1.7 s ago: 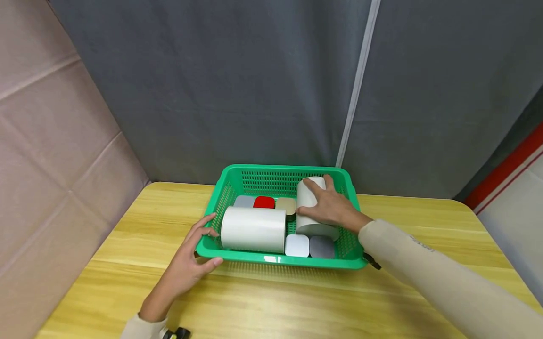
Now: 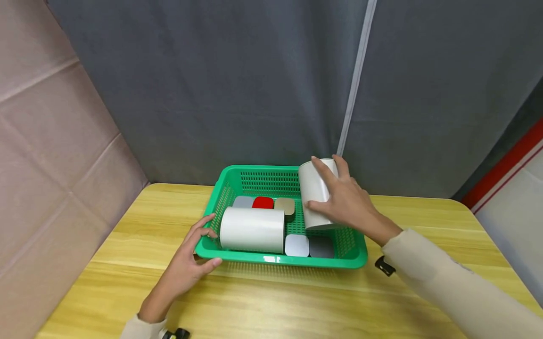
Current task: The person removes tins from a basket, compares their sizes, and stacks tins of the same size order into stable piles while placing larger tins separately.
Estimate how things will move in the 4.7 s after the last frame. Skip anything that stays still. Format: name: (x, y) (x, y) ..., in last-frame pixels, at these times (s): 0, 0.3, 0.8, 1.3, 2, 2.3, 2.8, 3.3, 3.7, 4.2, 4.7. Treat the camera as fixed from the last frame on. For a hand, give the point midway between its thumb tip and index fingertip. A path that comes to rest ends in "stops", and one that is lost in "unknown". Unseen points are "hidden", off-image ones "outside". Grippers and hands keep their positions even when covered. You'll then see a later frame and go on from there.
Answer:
large white cylindrical tin: (322, 194) (329, 186) (348, 175) (369, 170) (395, 174) (396, 179) (388, 188) (384, 189) (383, 191) stops
right hand: (311, 180) (319, 172) (341, 159) (365, 154) (391, 158) (391, 166) (385, 176) (380, 178) (378, 181) (380, 184) (382, 186)

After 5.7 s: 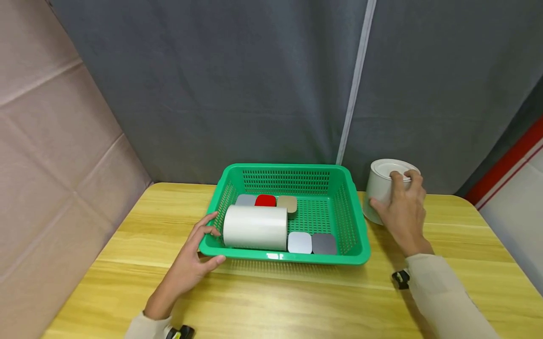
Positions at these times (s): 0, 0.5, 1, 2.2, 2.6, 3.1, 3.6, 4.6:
right hand: (385, 187) (386, 189) (388, 191) (388, 186) (386, 184) (383, 182) (364, 180) (306, 199)

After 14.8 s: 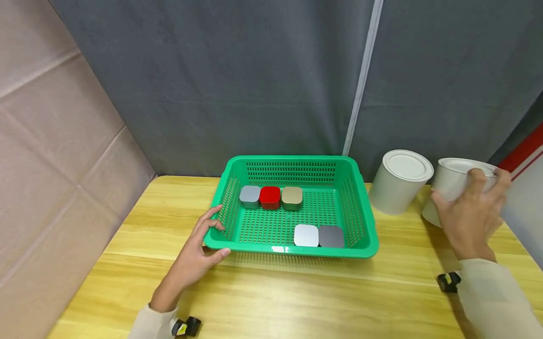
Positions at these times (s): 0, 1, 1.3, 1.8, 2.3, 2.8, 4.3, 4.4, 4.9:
right hand: (461, 179) (455, 185) (457, 188) (458, 190) (461, 186) (455, 180) (367, 185) (361, 186) (335, 193)

